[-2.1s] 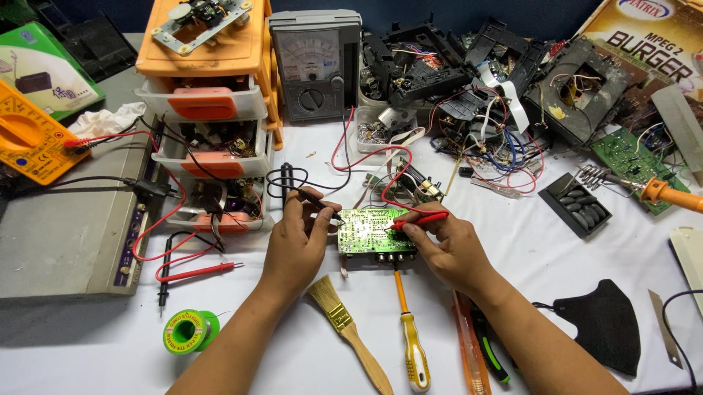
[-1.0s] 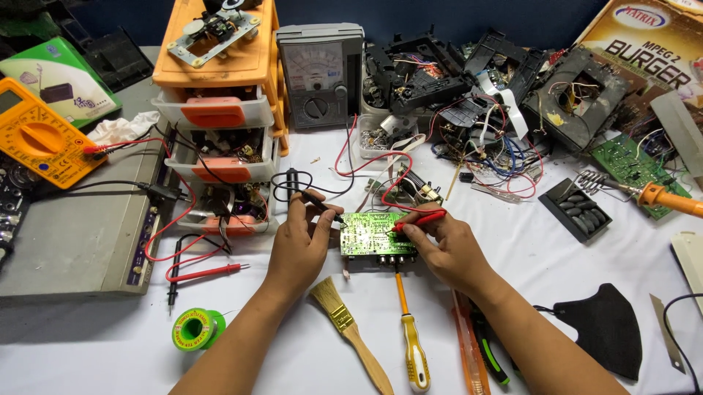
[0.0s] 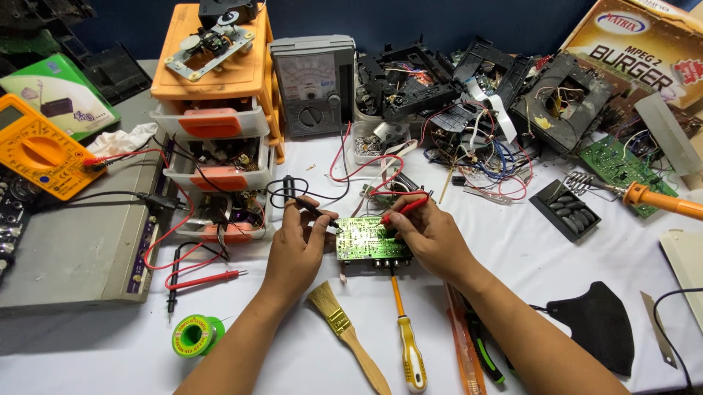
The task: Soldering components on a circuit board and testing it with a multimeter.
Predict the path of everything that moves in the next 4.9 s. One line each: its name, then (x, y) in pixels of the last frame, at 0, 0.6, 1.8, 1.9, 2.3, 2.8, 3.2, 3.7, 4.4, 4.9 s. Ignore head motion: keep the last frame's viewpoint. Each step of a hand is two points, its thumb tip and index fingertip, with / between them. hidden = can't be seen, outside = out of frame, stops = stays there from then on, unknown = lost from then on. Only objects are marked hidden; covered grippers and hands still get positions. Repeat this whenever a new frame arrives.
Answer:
red multimeter probe: (406, 208) (407, 215) (411, 214) (410, 217) (403, 220) stops
right hand: (393, 215)/(393, 210) (395, 222)/(394, 216) (396, 221)/(395, 215) (396, 224)/(395, 218) (392, 225)/(391, 218) stops

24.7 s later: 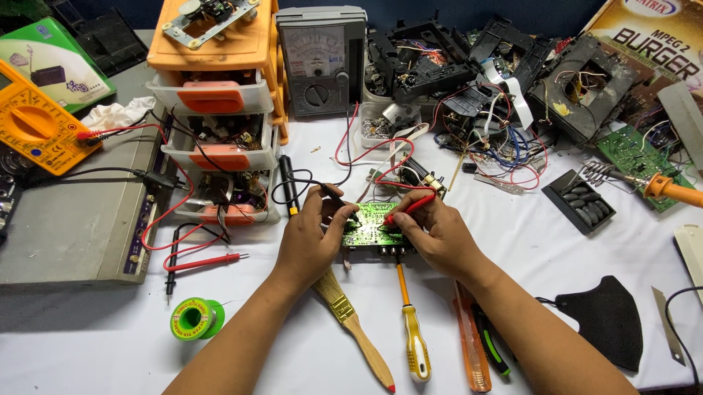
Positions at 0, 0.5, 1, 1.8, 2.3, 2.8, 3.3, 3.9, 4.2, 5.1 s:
red multimeter probe: (411, 207) (411, 207) (426, 196) (419, 200) stops
right hand: (397, 213)/(398, 207) (397, 213)/(398, 207) (411, 202)/(414, 196) (406, 206)/(407, 199) (406, 205)/(407, 200) (405, 205)/(406, 199) stops

